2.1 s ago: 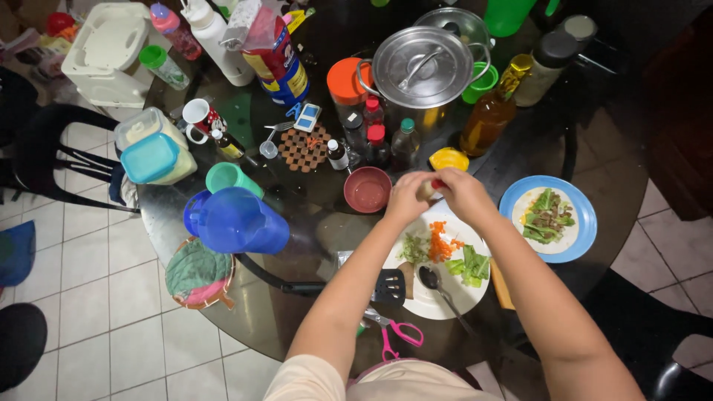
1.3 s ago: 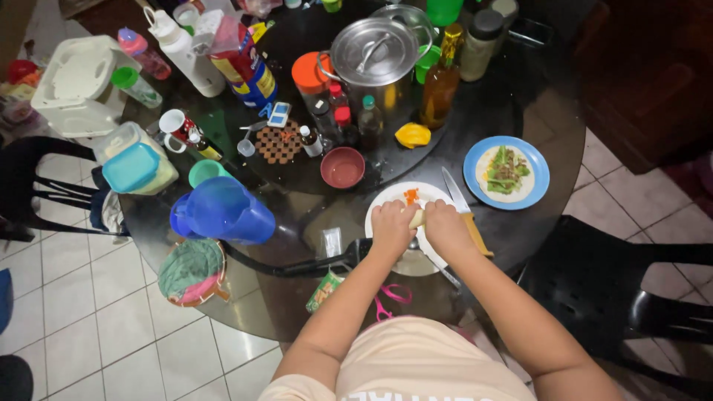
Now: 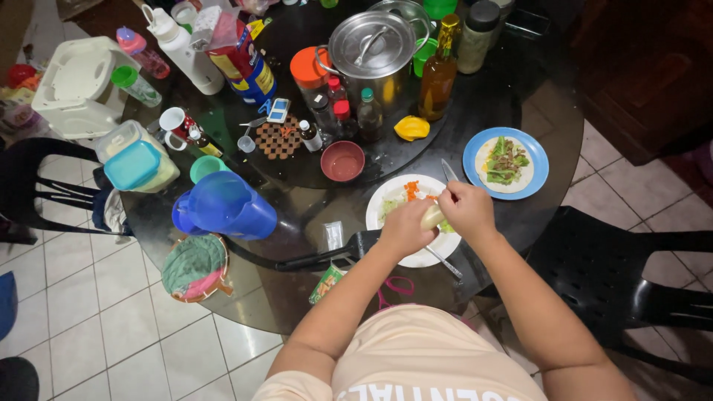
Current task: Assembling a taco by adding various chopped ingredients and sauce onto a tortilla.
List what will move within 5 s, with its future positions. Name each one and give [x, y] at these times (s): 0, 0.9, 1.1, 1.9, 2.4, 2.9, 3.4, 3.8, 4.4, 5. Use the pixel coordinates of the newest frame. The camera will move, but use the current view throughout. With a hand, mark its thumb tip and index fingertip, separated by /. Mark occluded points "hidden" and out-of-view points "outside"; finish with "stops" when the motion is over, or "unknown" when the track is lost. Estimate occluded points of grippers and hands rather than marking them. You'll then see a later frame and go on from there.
mayonnaise squeeze bottle: [429, 218] [430, 215] [437, 212] [470, 205] [474, 199] [492, 185] [500, 181] stops
red bottle cap: hidden [454, 200] [468, 202] [496, 212] [495, 212] [502, 215] stops
left hand: [431, 224]/[432, 202] [431, 229]/[437, 217] [439, 233]/[450, 222] [485, 217]/[481, 199] [487, 208]/[481, 190] [495, 190]/[499, 175] [498, 194]/[502, 172] [496, 196]/[501, 173] [494, 193]/[501, 177] [499, 193]/[508, 174]
right hand: [445, 191]/[451, 198] [450, 210]/[445, 199] [463, 209]/[449, 191] [493, 217]/[495, 208] [493, 218]/[494, 202] [512, 185]/[513, 173] [524, 177]/[519, 167] [524, 175]/[525, 171] [520, 178]/[528, 179] [523, 182]/[522, 181]

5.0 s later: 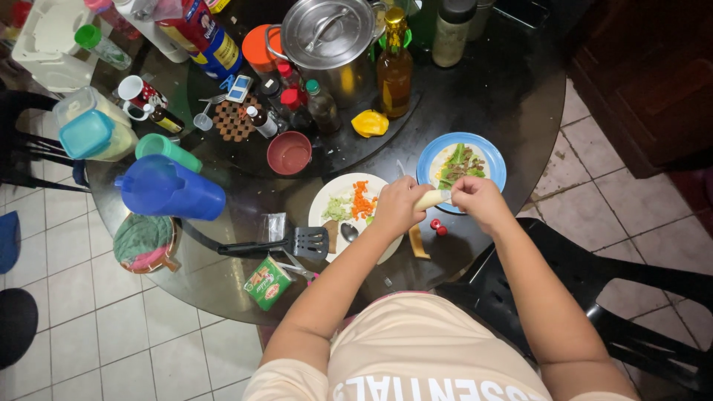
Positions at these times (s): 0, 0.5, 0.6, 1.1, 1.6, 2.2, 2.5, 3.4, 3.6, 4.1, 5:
mayonnaise squeeze bottle: [427, 200] [423, 205] [423, 205] [395, 206] [380, 210] [387, 209] [395, 207] [405, 212] [403, 232] [400, 221] [404, 227]
red bottle cap: [438, 227] [438, 227] [438, 227] [438, 227] [438, 227] [429, 222] [418, 186] [417, 199] [419, 209] [427, 193] [435, 202]
small foil seal: [447, 196] [444, 195] [442, 195] [428, 187] [417, 201] [423, 207] [423, 207] hidden hidden hidden hidden
left hand: [421, 210]/[431, 191] [433, 219]/[434, 194] [433, 219]/[433, 194] [410, 212]/[405, 190] [393, 213]/[387, 192] [400, 215]/[394, 193] [404, 215]/[398, 192] [410, 222]/[416, 199] [413, 233]/[423, 220] [417, 219]/[420, 200] [425, 230]/[436, 217]
right hand: [453, 198]/[452, 198] [450, 196]/[450, 193] [449, 194]/[449, 193] [434, 185]/[435, 189] [423, 204]/[424, 204] [427, 223]/[432, 219] [417, 197]/[414, 175] [415, 204]/[417, 194] [426, 218]/[413, 205] [417, 199]/[425, 175] [437, 182]/[450, 208]

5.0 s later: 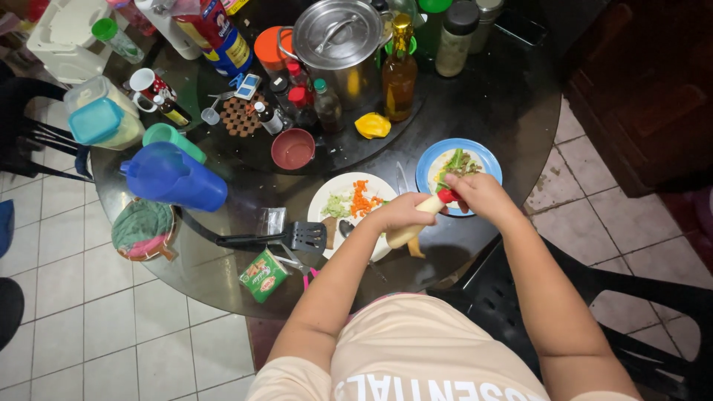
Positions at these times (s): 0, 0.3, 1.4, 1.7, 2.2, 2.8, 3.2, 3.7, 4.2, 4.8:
mayonnaise squeeze bottle: [413, 221] [412, 218] [419, 202] [421, 201] [421, 198] [444, 208] [447, 210] [440, 217] [462, 195] [471, 188]
red bottle cap: [447, 195] [442, 189] [439, 183] [440, 180] [412, 159] [424, 191] [433, 217] [428, 209] [424, 202] [430, 189]
left hand: [434, 224]/[445, 213] [431, 217]/[443, 210] [432, 209]/[429, 195] [435, 207]/[431, 193] [434, 176]/[435, 178] [422, 211]/[427, 223] [410, 216]/[411, 209] [409, 214]/[411, 209] [422, 211]/[425, 200] [428, 190]/[431, 184]
right hand: [447, 178]/[458, 205] [444, 196]/[435, 179] [447, 178]/[441, 171] [438, 189]/[439, 171] [433, 192]/[444, 155] [441, 211]/[449, 189] [445, 215]/[449, 196] [439, 225]/[435, 203] [468, 189]/[485, 175] [467, 191]/[466, 177]

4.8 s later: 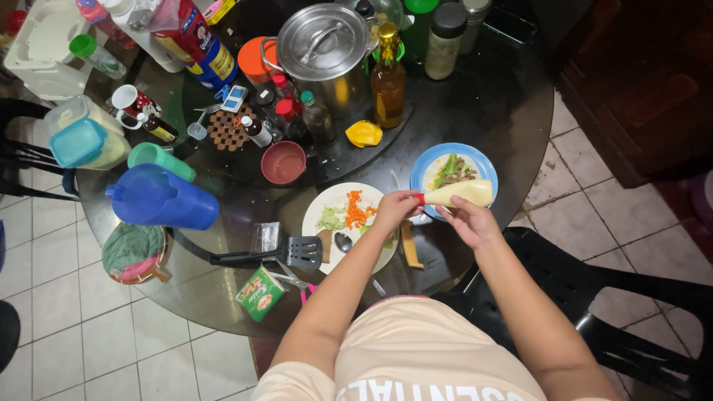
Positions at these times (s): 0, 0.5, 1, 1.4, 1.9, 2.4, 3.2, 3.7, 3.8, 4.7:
mayonnaise squeeze bottle: [459, 195] [475, 181] [504, 178] [519, 165] [498, 146] [498, 143] [478, 133] [490, 132] [491, 133] [475, 146]
red bottle cap: [418, 199] [438, 192] [459, 184] [486, 186] [474, 171] [475, 168] [461, 159] [472, 157] [473, 158] [459, 172]
left hand: [417, 198]/[420, 191] [436, 184]/[436, 186] [451, 193]/[463, 179] [437, 206]/[439, 200] [431, 196]/[432, 191] [435, 187]/[439, 178] [424, 183]/[427, 174] stops
right hand: [455, 199]/[453, 184] [471, 183]/[466, 173] [512, 171]/[511, 162] [521, 151]/[517, 150] [490, 136]/[498, 134] [489, 134]/[497, 132] [466, 126]/[477, 118] [479, 124]/[491, 117] [480, 125]/[491, 118] [460, 141]/[473, 131]

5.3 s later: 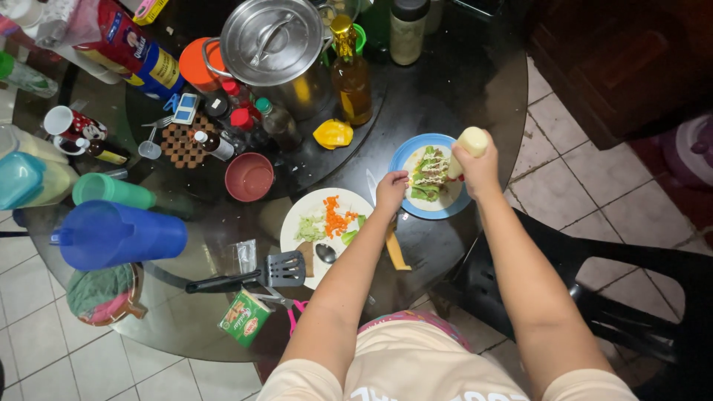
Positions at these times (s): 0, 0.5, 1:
mayonnaise squeeze bottle: [467, 150] [467, 155] [457, 131]
red bottle cap: [456, 177] [456, 183] [444, 160]
right hand: [452, 146]/[464, 134] [454, 151]/[465, 140] [442, 125]/[454, 114]

